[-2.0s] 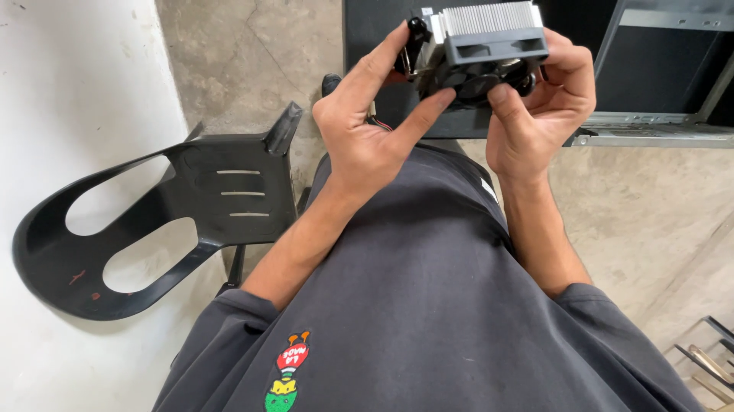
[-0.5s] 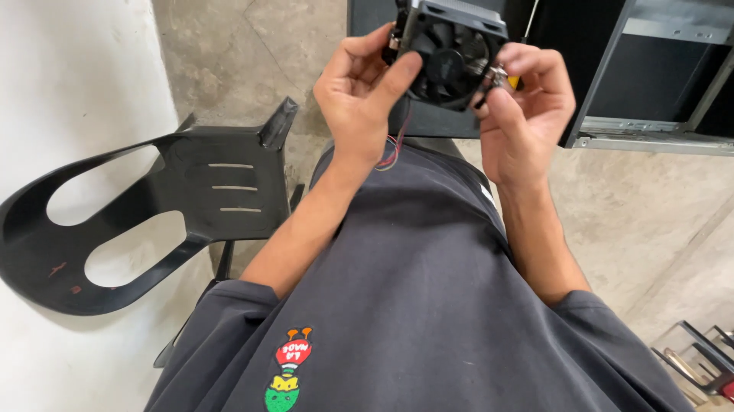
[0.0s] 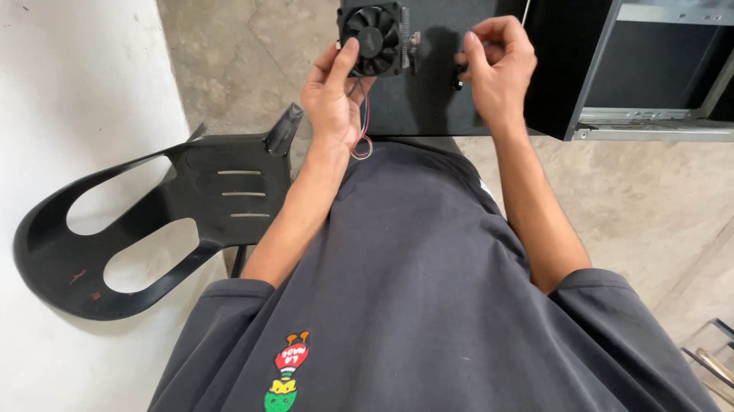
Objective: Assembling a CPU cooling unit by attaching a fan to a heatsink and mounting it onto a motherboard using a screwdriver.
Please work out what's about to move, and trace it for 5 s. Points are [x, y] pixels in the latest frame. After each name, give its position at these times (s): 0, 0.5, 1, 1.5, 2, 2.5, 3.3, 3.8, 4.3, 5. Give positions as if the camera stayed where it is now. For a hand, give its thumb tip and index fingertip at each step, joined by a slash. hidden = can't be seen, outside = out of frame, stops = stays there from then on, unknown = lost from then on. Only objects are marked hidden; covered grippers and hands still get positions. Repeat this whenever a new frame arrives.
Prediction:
CPU cooler with black fan and heatsink: [373, 41] [375, 44] [399, 53] [411, 53] [413, 54] [407, 45] [412, 84] [413, 95] [411, 99] [402, 97]
black plastic retention bracket: [459, 76] [450, 54] [479, 46] [482, 57] [482, 60] [461, 47] [459, 83] [456, 82] [455, 90] [451, 103]
left hand: [353, 46]/[342, 46] [351, 48]/[339, 47] [372, 54]/[373, 40] [384, 50]/[383, 43] [387, 49]/[384, 41] [378, 49]/[356, 37] [391, 100]/[364, 66] [392, 115]/[356, 85] [389, 116]/[359, 83] [380, 104]/[366, 79]
right hand: [470, 34]/[476, 37] [455, 71]/[452, 52] [467, 69]/[483, 35] [472, 76]/[492, 61] [472, 84]/[493, 51] [475, 51]/[466, 30] [459, 83]/[457, 66] [453, 87]/[447, 62] [453, 97]/[444, 73] [455, 102]/[458, 99]

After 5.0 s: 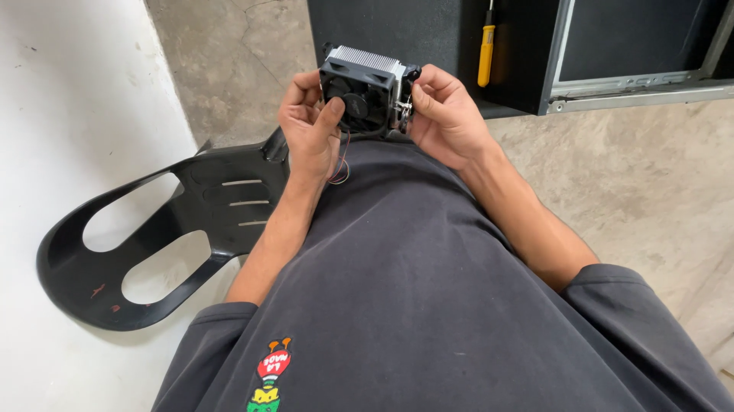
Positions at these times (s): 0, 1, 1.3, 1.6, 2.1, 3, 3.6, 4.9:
CPU cooler with black fan and heatsink: [360, 92] [367, 50] [369, 49] [370, 53] [373, 54] [376, 51] [379, 56] [384, 51]
left hand: [340, 100]/[326, 79] [353, 49]/[336, 46] [359, 53]/[344, 74] [357, 51]/[343, 63] [341, 62]/[341, 59] [346, 51]/[348, 67] [350, 53]/[348, 51] [390, 49]/[340, 46]
right hand: [410, 91]/[413, 87] [388, 51]/[388, 49] [390, 44]/[395, 43] [399, 43]/[401, 70] [400, 50]/[397, 49] [407, 48]/[401, 48] [415, 52]/[417, 26] unknown

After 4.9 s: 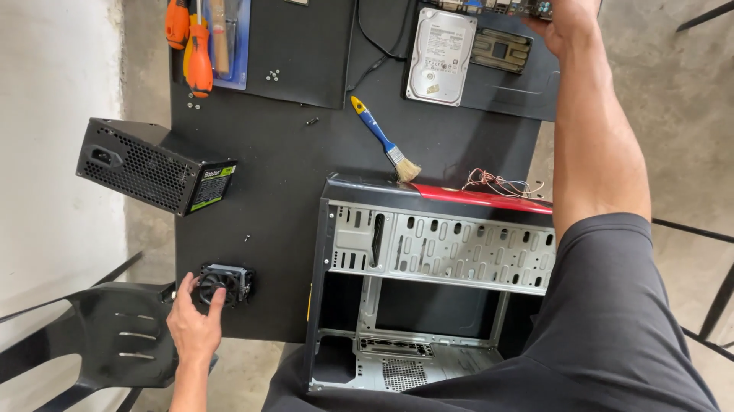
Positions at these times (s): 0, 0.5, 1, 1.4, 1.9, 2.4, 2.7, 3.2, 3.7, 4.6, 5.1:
CPU cooler with black fan and heatsink: [222, 285] [226, 291] [211, 309] [121, 334] [13, 368] [31, 387] [30, 400] [49, 390] [161, 242] [279, 189] [277, 193]
motherboard: hidden [579, 36] [533, 148] [293, 323] [226, 319] [219, 304] [214, 296] stops
left hand: [220, 291]/[188, 275] [261, 286]/[190, 279] [245, 299]/[178, 289] [170, 321]/[79, 310] [78, 351]/outside [93, 375]/[15, 353] [90, 383]/[18, 359] [104, 380]/[40, 352] [199, 245]/[132, 225] [305, 201]/[265, 175] [307, 206]/[265, 171]

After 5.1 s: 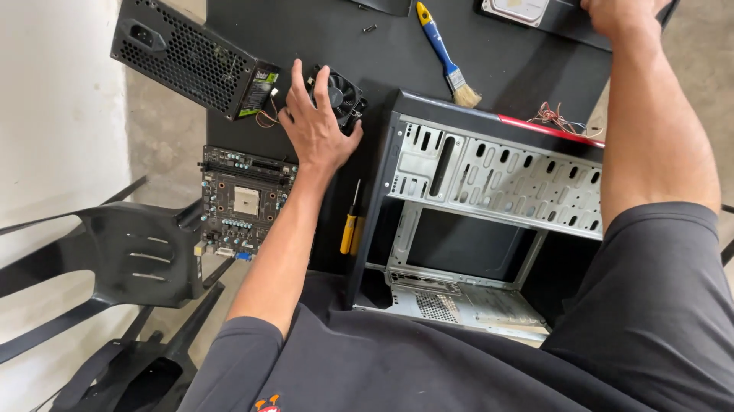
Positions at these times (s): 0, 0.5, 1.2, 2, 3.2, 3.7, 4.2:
CPU cooler with black fan and heatsink: [336, 97] [313, 106] hidden hidden hidden hidden hidden
motherboard: [245, 204] [245, 204] [269, 200] [274, 203] [256, 230] [258, 228] [252, 232]
left hand: [359, 120]/[324, 70] [294, 179]/[284, 155] [162, 181]/[164, 180] [166, 181]/[150, 155] [159, 212]/[202, 194] [167, 213]/[201, 196] [164, 220]/[202, 207]

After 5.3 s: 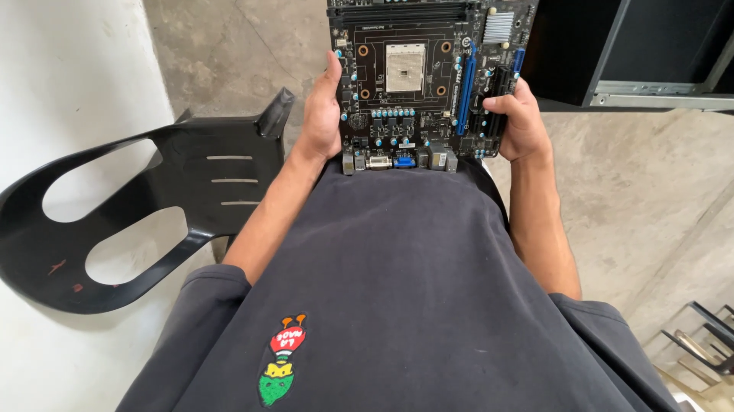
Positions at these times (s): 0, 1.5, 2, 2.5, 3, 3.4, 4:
motherboard: [424, 78] [429, 79] [426, 81] [424, 81] [380, 64] [385, 59] [399, 52]
left hand: [332, 58]/[341, 54] [339, 60]/[343, 56] [335, 63]/[336, 65] [331, 60]/[346, 57] [307, 32]/[331, 35] [316, 37]/[320, 35] [346, 35]/[343, 45]
right hand: [485, 101]/[485, 81] [494, 106]/[474, 73] [492, 105]/[467, 78] [487, 106]/[463, 79] [432, 86]/[429, 67] [437, 74]/[425, 50] [442, 73]/[414, 51]

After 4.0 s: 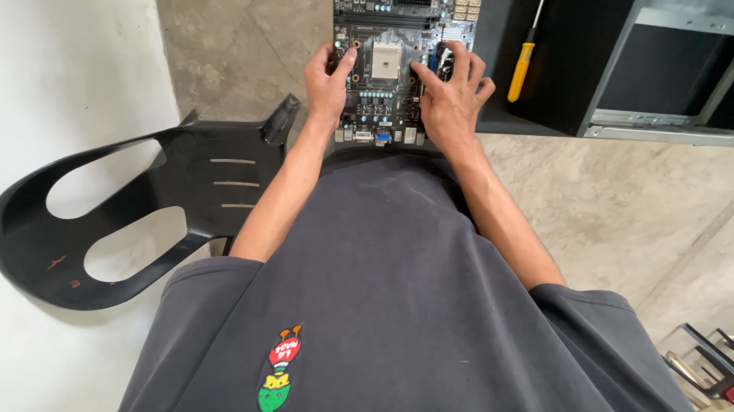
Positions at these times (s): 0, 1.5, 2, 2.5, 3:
CPU cooler with black fan and heatsink: hidden outside outside [444, 37] [405, 75]
motherboard: [401, 69] [417, 83] stops
left hand: [352, 50]/[349, 59] outside outside [426, 45]/[405, 31] [384, 74]/[372, 63]
right hand: [441, 90]/[415, 68] outside outside [466, 42]/[476, 20] [423, 78]/[432, 65]

